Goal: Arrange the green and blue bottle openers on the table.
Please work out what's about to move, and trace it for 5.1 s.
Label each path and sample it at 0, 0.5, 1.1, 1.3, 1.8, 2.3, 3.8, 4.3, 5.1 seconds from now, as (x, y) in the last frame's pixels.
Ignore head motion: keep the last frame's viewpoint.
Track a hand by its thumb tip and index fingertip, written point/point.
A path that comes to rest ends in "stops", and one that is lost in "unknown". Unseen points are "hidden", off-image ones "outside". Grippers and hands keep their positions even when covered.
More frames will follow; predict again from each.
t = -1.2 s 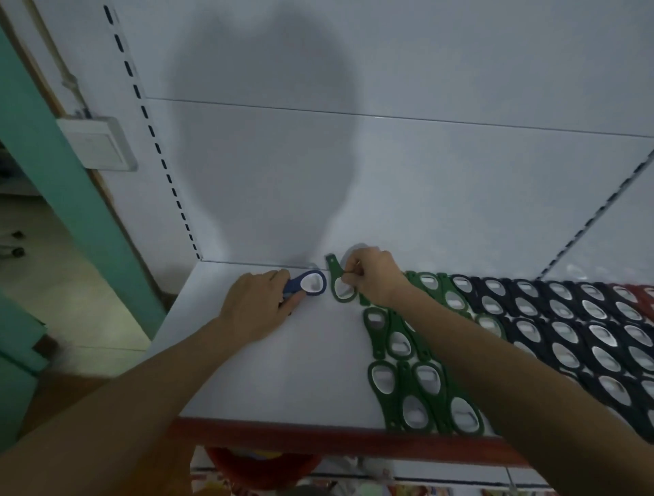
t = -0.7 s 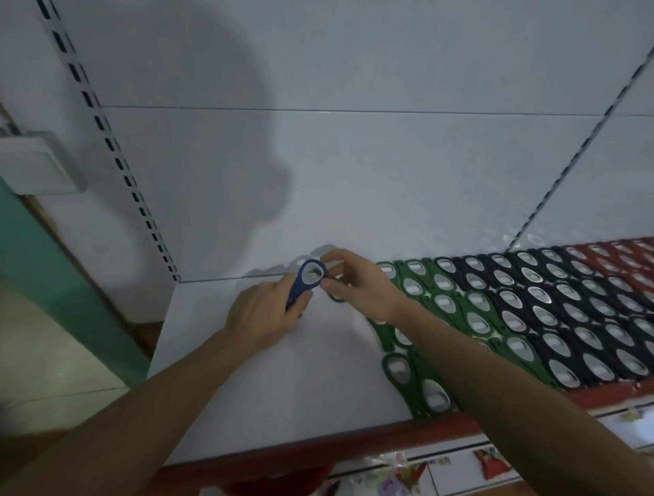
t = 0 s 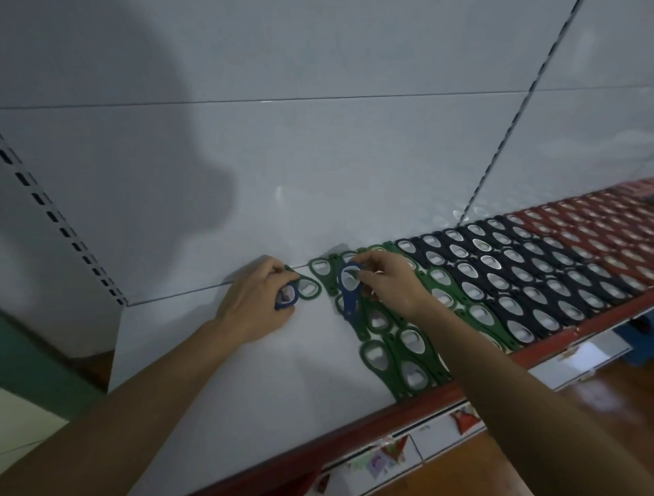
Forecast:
blue bottle opener: (349, 286) (340, 299) (329, 330) (326, 328) (335, 324) hidden (338, 326) stops
blue bottle opener: (286, 296) (290, 297) (291, 299) (292, 305) (292, 308) (285, 317) (355, 381) (358, 386) (370, 382)
blue bottle opener: hidden hidden hidden hidden hidden hidden (271, 375) (273, 378) (310, 309)
blue bottle opener: hidden hidden hidden hidden hidden hidden (276, 392) (271, 397) (260, 349)
left hand: (289, 307)/(294, 279) (294, 306)/(304, 275) (295, 308)/(303, 276) (295, 314)/(308, 289) (296, 315)/(308, 290) (300, 316)/(300, 279) (277, 337)/(291, 324) (285, 338)/(304, 327) (268, 308)/(278, 288)
right hand: (360, 272)/(352, 266) (350, 283)/(339, 278) (363, 324)/(337, 327) (330, 345)/(319, 330) (335, 332)/(328, 318) (294, 313)/(285, 307) (389, 387)/(357, 385) (365, 386)/(345, 386) (324, 310)/(326, 297)

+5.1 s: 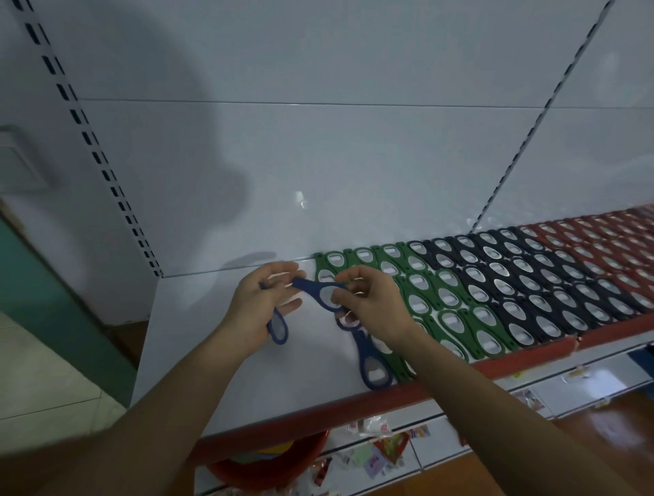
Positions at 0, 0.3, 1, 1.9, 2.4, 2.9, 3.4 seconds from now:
blue bottle opener: (323, 292) (310, 284) (304, 272) (308, 268) stops
blue bottle opener: (276, 324) hidden hidden (306, 294) (331, 305) stops
left hand: (286, 289)/(296, 271) (289, 276)/(293, 269) (304, 278)/(306, 271) (290, 270)/(303, 253) (346, 330)/(350, 320) (332, 323)/(327, 305) (335, 321)/(329, 303)
right hand: (336, 295)/(338, 283) (322, 267)/(316, 269) (345, 248)/(333, 246) (353, 266)/(343, 257) (356, 277)/(345, 274) (362, 293)/(354, 283) (367, 287)/(360, 276)

